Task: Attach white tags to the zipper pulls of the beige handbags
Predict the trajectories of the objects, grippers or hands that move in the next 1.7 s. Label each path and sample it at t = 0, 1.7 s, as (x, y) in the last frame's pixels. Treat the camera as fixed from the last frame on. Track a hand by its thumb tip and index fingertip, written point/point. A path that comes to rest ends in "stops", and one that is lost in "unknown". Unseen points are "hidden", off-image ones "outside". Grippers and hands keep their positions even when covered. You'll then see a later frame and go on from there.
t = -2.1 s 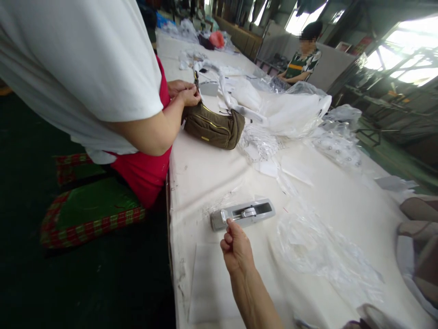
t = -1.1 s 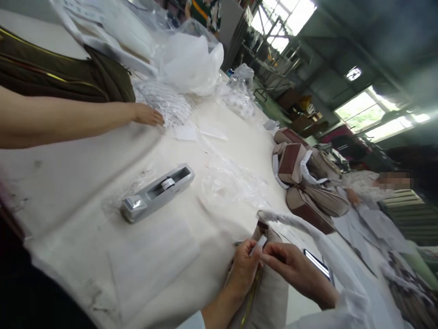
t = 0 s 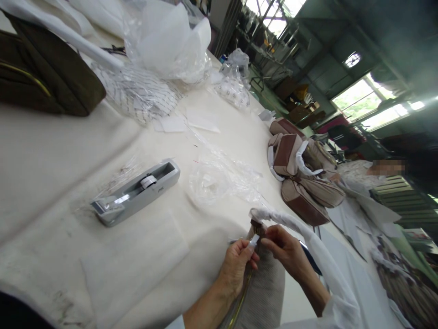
left hand: (253, 245)/(254, 250) (257, 255)/(246, 233)

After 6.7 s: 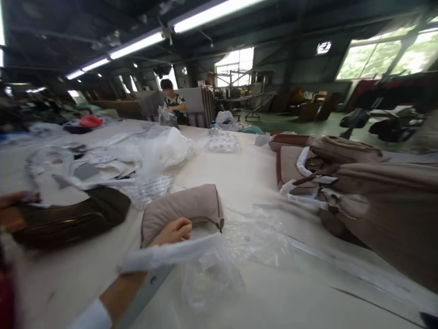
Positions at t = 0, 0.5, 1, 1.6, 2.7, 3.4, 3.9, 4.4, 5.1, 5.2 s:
beige handbag: (182, 207) (185, 198) (187, 191) stops
white tag: hidden hidden hidden hidden hidden (200, 262) (190, 304) outside outside outside

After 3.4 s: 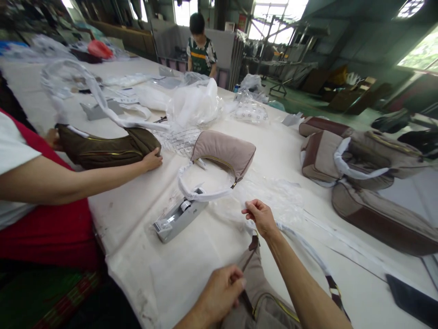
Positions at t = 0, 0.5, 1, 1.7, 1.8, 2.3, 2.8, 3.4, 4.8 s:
beige handbag: (264, 306) (274, 325) outside outside outside outside outside outside outside
white tag: (245, 207) (244, 230) (275, 322) outside outside outside outside (247, 320) (249, 310)
left hand: (242, 278)/(244, 279) (244, 222)/(243, 232) (242, 293)/(252, 284) outside outside (268, 322)/(249, 316) (258, 294)/(249, 322) (264, 308)/(252, 320) (252, 307)/(246, 310)
right hand: (246, 203)/(249, 209) (248, 227)/(246, 226) (277, 323)/outside outside outside outside outside (272, 304)/(263, 300) (259, 302)/(256, 313)

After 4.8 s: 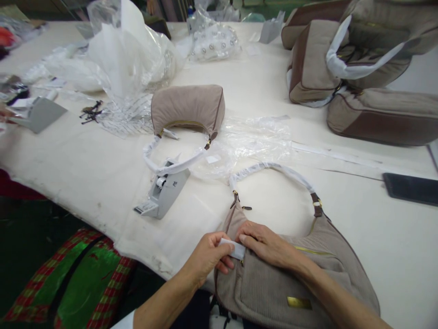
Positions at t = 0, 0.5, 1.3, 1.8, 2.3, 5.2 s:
beige handbag: (291, 281) (282, 266) (285, 276) (287, 277) (286, 274) hidden
white tag: (233, 249) (221, 237) (225, 251) (225, 255) (223, 256) hidden
left hand: (235, 245)/(233, 248) (231, 244)/(231, 245) (229, 253)/(228, 248) (229, 255)/(230, 251) (225, 243)/(229, 249) unknown
right hand: (241, 240)/(240, 249) (232, 248)/(239, 255) (236, 250)/(234, 257) (233, 261)/(234, 263) (239, 267)/(231, 261) (141, 225)/(148, 224)

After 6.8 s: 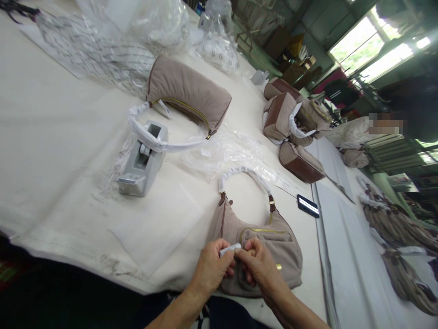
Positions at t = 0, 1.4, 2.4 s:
beige handbag: (257, 253) (267, 252) (270, 249)
right hand: (235, 248)/(244, 251) (234, 251)/(232, 249) (234, 249)/(231, 249)

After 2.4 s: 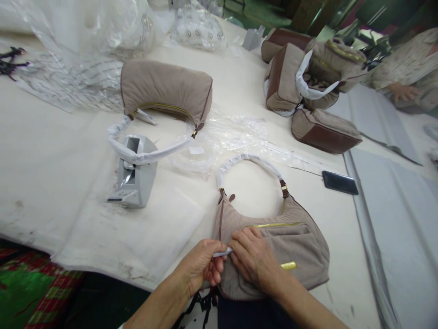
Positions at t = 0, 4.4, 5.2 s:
beige handbag: (272, 250) (244, 274) (245, 311)
white tag: hidden (260, 312) (236, 293)
left hand: (226, 246)/(226, 259) (236, 246)/(237, 239) (227, 258)/(231, 250)
right hand: (230, 253)/(229, 253) (260, 316)/(255, 315) (229, 289)/(243, 287)

